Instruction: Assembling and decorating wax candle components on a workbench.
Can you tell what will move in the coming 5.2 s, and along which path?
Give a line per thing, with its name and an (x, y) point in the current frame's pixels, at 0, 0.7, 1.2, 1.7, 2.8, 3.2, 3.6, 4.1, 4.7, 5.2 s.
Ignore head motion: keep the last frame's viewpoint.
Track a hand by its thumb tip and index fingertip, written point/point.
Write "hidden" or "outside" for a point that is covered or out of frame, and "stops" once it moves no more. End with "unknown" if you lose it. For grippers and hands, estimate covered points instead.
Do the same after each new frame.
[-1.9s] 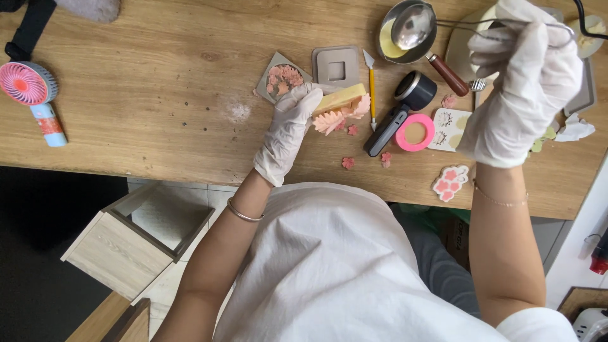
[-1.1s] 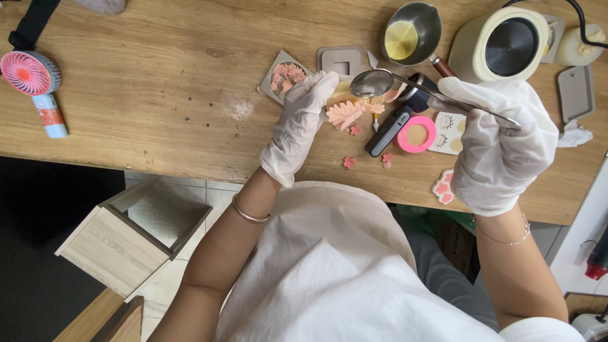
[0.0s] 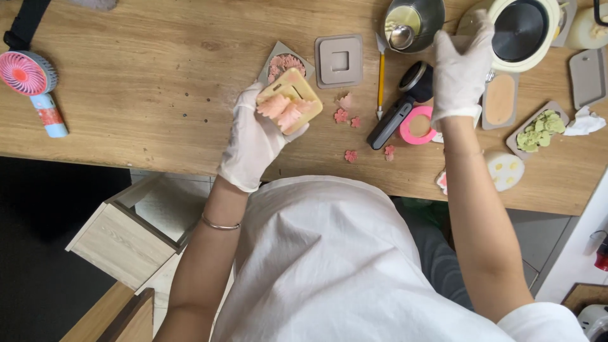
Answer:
yellow wax tablet with pink petals: (290, 102) (305, 116) (320, 121) (323, 117) (327, 113) (327, 112) (327, 109) stops
pink wax petal: (346, 100) (358, 86) (344, 111) (349, 115) (345, 107) (346, 108) (346, 103) (344, 101) stops
left hand: (253, 86)/(279, 87) (270, 91)/(294, 88) (289, 92)/(309, 87) (297, 85)/(314, 86) (303, 80)/(320, 87) (303, 81)/(321, 90) (300, 90)/(309, 77) (302, 77)/(320, 83) stops
right hand: (444, 26)/(455, 14) (368, 86)/(361, 85) (356, 104)/(348, 105) (359, 102)/(359, 105) (344, 111)/(346, 89) (349, 106)/(347, 97) (348, 101)/(348, 90) (344, 100)/(344, 81) (345, 99)/(342, 84) (345, 98)/(346, 76)

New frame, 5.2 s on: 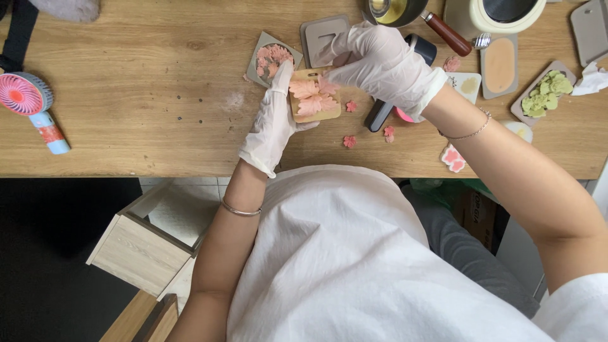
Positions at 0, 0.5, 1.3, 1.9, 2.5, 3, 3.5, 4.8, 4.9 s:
yellow wax tablet with pink petals: (315, 95) (317, 93) (310, 89) (326, 95) (327, 104) (327, 103) (329, 105) (307, 126) (308, 125)
pink wax petal: (327, 84) (332, 80) (321, 72) (338, 80) (341, 90) (342, 89) (341, 91) (316, 118) (317, 117)
black handheld blower: (379, 113) (379, 113) (404, 79) (414, 101) (377, 122) (373, 128) (377, 131) (350, 138) (351, 139)
left hand: (282, 66)/(303, 71) (282, 61)/(307, 68) (272, 66)/(304, 66) (287, 73)/(321, 72) (293, 83)/(326, 82) (294, 84)/(328, 82) (295, 86)/(330, 85) (285, 102)/(314, 111) (285, 104)/(304, 108)
right hand: (328, 84)/(326, 60) (375, 27)/(366, 18) (392, 85)/(415, 87) (389, 134)/(425, 114) (360, 150)/(377, 130) (357, 156)/(373, 128) (358, 158)/(377, 125) (346, 159)/(356, 138) (347, 160)/(356, 140)

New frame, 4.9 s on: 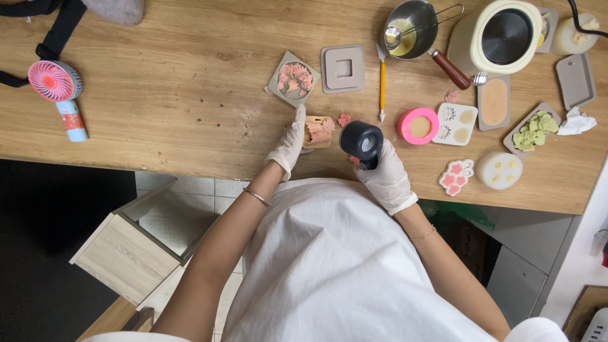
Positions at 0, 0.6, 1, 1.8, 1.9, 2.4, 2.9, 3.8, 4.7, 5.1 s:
black handheld blower: (362, 143) (361, 140) (362, 139) (357, 141) (350, 139) (306, 121) (304, 123) (288, 137) (293, 134) (296, 138)
pale yellow wax petal: hidden hidden hidden hidden hidden hidden hidden hidden (544, 45) (563, 28)
pale yellow wax leaf: hidden hidden hidden hidden hidden hidden hidden (535, 38) (524, 83) (524, 83)
left hand: (300, 107)/(316, 116) (295, 107)/(298, 106) (297, 109)/(303, 111) (310, 135)/(297, 120) (317, 150)/(309, 134) (316, 128)/(303, 112) (318, 128)/(312, 116) (297, 139)/(287, 136) (303, 135)/(292, 132) (306, 139)/(297, 138)
right hand: (355, 164)/(366, 145) (354, 162)/(365, 147) (356, 162)/(365, 145) (351, 167)/(365, 151) (341, 167)/(358, 147) (292, 153)/(311, 130) (435, 135)/(451, 118) (532, 38)/(542, 30) (554, 47)/(556, 49) (569, 28)/(558, 33)

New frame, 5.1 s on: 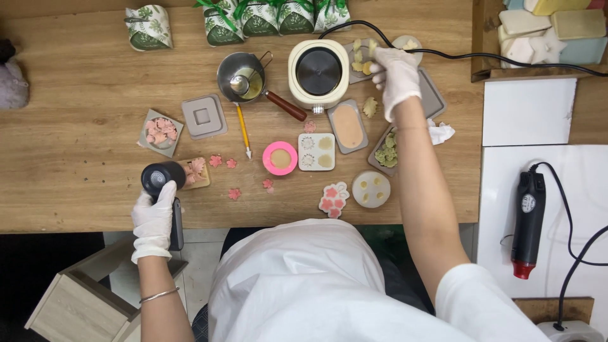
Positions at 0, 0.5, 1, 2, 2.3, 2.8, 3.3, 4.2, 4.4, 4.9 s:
black handheld blower: (164, 185) (159, 181) (151, 186) (147, 185) (151, 181) (154, 180) (153, 180) (158, 180) stops
pale yellow wax petal: (371, 49) (287, 137) (201, 160) (201, 165) (198, 168) (197, 168) (201, 168) (203, 169) stops
left hand: (173, 184)/(169, 185) (168, 183)/(167, 180) (158, 189)/(162, 186) (153, 188)/(157, 182) (156, 184)/(161, 177) (161, 183)/(165, 180) (159, 183)/(164, 178) (164, 183)/(168, 179) stops
right hand: (373, 48)/(371, 53) (294, 140)/(285, 119) (206, 160)/(207, 156) (204, 164)/(205, 159) (201, 168)/(202, 164) (200, 165)/(202, 163) (203, 164)/(208, 164) (204, 166)/(210, 166) (207, 165)/(214, 164) (212, 163)/(218, 164)

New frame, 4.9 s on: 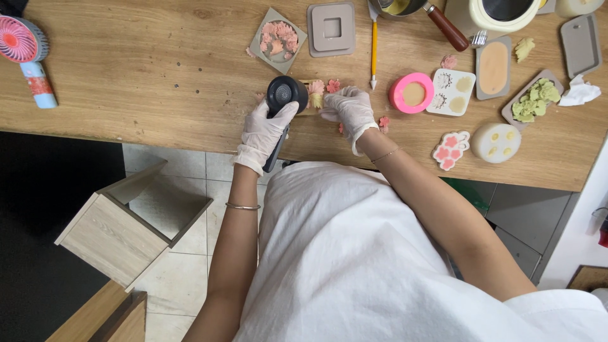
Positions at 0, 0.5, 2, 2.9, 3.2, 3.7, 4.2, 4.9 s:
black handheld blower: (285, 101) (283, 100) (291, 114) (290, 109) (293, 99) (274, 104) (277, 101) (282, 100)
pale yellow wax petal: (316, 100) (316, 98) (364, 120) stops
small yellow wax petal: hidden hidden (547, 3) (567, 46) (391, 102) (320, 94) (319, 97) (317, 103)
left hand: (296, 105)/(292, 102) (296, 103)/(291, 100) (300, 118)/(292, 118) (301, 113)/(294, 118) (303, 104)/(297, 105) (285, 109)/(281, 105) (288, 108)/(283, 100) (293, 106)/(288, 100)
right hand: (326, 95)/(330, 97) (326, 99)/(330, 92) outside (578, 46)/(580, 44) (400, 103)/(398, 96) (321, 95)/(325, 93) (317, 102)/(319, 100) (425, 61)/(425, 52)

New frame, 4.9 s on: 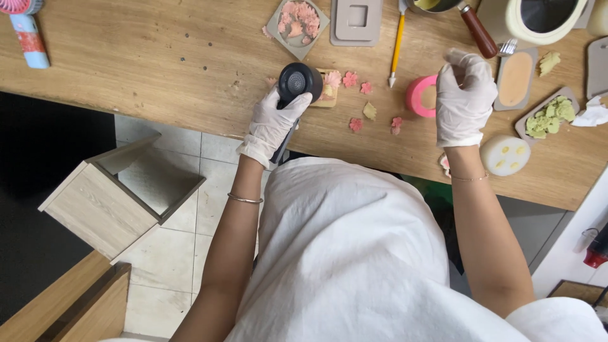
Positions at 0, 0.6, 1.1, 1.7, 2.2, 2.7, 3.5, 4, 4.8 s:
black handheld blower: (298, 90) (289, 91) (294, 88) (291, 91) (299, 101) (307, 105) (308, 105) (311, 108) (303, 112)
pale yellow wax petal: hidden hidden hidden (577, 18) (588, 21) outside outside hidden hidden
left hand: (309, 98)/(304, 91) (301, 98)/(296, 94) (301, 96)/(297, 97) (296, 94)/(292, 91) (303, 103)/(299, 104) (314, 107)/(308, 107) (315, 109)/(308, 109) (319, 111)/(312, 110) (310, 116)/(305, 114)

